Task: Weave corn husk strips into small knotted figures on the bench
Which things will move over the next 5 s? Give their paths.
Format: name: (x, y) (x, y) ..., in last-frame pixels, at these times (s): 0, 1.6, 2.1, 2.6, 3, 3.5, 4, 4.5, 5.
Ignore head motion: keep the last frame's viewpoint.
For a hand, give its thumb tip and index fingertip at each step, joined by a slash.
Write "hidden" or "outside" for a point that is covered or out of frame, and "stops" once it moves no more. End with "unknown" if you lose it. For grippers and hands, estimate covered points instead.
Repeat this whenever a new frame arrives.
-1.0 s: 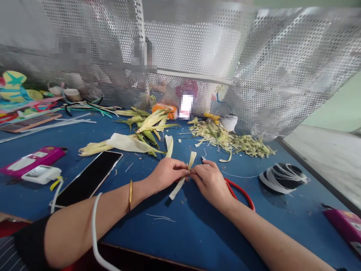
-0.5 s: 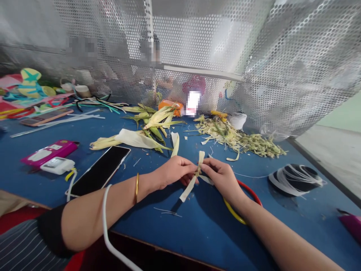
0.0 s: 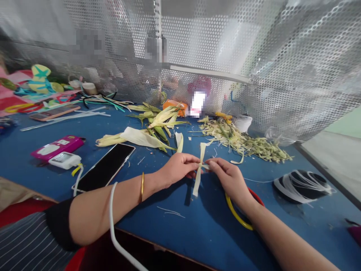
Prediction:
pale corn husk bundle: (166, 117) (166, 117) (166, 117) (164, 119) (190, 120) (190, 129) stops
narrow corn husk strip: hidden hidden hidden hidden hidden (169, 122) (173, 121) (171, 120) (175, 115)
left hand: (202, 167)/(206, 167) (188, 148)/(180, 149) (162, 128)/(161, 122) (155, 125)/(155, 128) (176, 127)/(174, 133) (168, 132)/(166, 133) (179, 134)/(182, 138) (183, 132)/(185, 135) (175, 126)/(179, 125)

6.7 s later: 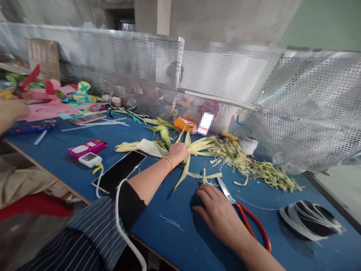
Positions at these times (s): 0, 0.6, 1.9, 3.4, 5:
pale corn husk bundle: (201, 145) (228, 133) (242, 160) (220, 146) (226, 162)
bunch of green outer husk leaves: hidden hidden (284, 188) (275, 171) (272, 184)
left hand: (188, 152)/(185, 153) (208, 148)/(207, 153) (230, 167)/(224, 178) (215, 153)/(220, 169) (231, 173)/(230, 176)
right hand: (197, 205)/(194, 197) (231, 178)/(238, 172) (243, 178)/(232, 184) (265, 178)/(258, 186) (246, 182)/(239, 182)

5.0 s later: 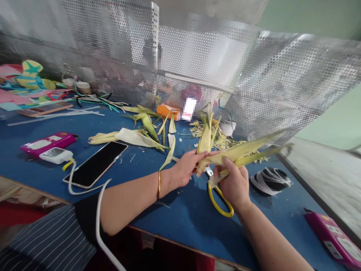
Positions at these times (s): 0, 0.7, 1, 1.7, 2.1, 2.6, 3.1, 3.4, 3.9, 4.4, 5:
pale corn husk bundle: (205, 142) (216, 154) (206, 137) (216, 140) (223, 149) (214, 140) (216, 139) (223, 150) (225, 144) (220, 146) (220, 147)
bunch of green outer husk leaves: (243, 157) (235, 151) (263, 150) (250, 157) (249, 154) (251, 154) (245, 153) (241, 155) (246, 153) (243, 151) (238, 152)
left hand: (211, 152)/(210, 156) (212, 156)/(211, 166) (200, 143)/(203, 153) (212, 155)/(212, 163) (218, 159)/(210, 174) (216, 159)/(209, 158) (212, 154)/(214, 162) (213, 156)/(213, 166) (213, 157)/(210, 160) (210, 156)/(208, 161) (210, 158)/(209, 163)
right hand: (222, 158)/(217, 159) (232, 155)/(234, 168) (258, 147)/(249, 159) (234, 154)/(229, 164) (238, 152)/(236, 165) (224, 155)/(228, 152) (229, 152)/(225, 156) (227, 148)/(228, 163) (227, 153)/(227, 162) (218, 159)/(218, 165) (217, 156)/(222, 160)

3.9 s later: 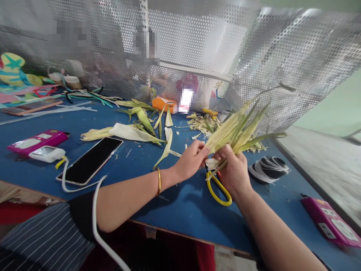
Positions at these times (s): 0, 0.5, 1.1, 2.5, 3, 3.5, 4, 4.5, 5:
pale corn husk bundle: (222, 134) (217, 137) (217, 138) (211, 138) (219, 132) (191, 116) (144, 90) (159, 104) (184, 116)
red and yellow scissors: (215, 181) (215, 181) (215, 181) (215, 181) (215, 181) (215, 181) (215, 181) (215, 181) (210, 174)
bunch of green outer husk leaves: (243, 142) (240, 140) (234, 141) (240, 144) (245, 144) (245, 135) (190, 119) (176, 120) (163, 121)
left hand: (210, 148)/(207, 152) (206, 148)/(205, 153) (207, 150)/(206, 155) (211, 156)/(208, 162) (210, 143)/(209, 155) (189, 130)/(188, 135) (150, 104)/(150, 110) (161, 113)/(161, 119) (181, 133)/(182, 132)
right hand: (224, 143)/(224, 153) (215, 151)/(215, 156) (214, 148)/(219, 151) (224, 147)/(232, 159) (232, 140)/(232, 149) (226, 136)/(230, 143) (186, 119)/(186, 123) (194, 141)/(197, 140) (223, 187)/(216, 170)

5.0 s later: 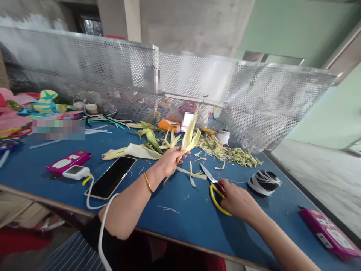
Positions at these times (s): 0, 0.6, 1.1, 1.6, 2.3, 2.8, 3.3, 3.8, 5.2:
pale corn husk bundle: (190, 138) (183, 131) (197, 136) (205, 145) (208, 148) (207, 149) (206, 158) (205, 158) (202, 167)
red and yellow scissors: (215, 187) (211, 166) (212, 175) (215, 180) (214, 181) (215, 180) (215, 181) (214, 178) (226, 200)
left hand: (188, 151)/(189, 151) (187, 149)/(181, 148) (196, 158)/(191, 156) (201, 162)/(195, 167) (202, 164)/(196, 171) (199, 161)/(193, 170) (199, 163)/(195, 169) (193, 157)/(195, 165) (197, 160)/(193, 158)
right hand: (228, 200)/(220, 185) (207, 173)/(205, 162) (205, 184)/(204, 169) (213, 181)/(207, 177) (208, 180)/(208, 178) (210, 179)/(210, 181) (212, 179)/(212, 183) (210, 178)/(212, 178) (198, 158)/(201, 160)

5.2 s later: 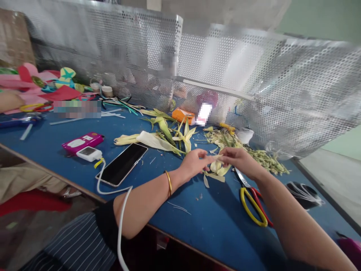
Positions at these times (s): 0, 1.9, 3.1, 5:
pale corn husk bundle: (219, 166) (179, 140) (205, 149) (187, 126)
left hand: (214, 157)/(209, 155) (171, 131)/(165, 126) (198, 141)/(198, 144) (229, 163)/(213, 171)
right hand: (216, 156)/(218, 158) (188, 145)/(191, 147) (211, 153)/(213, 160) (189, 128)/(189, 132)

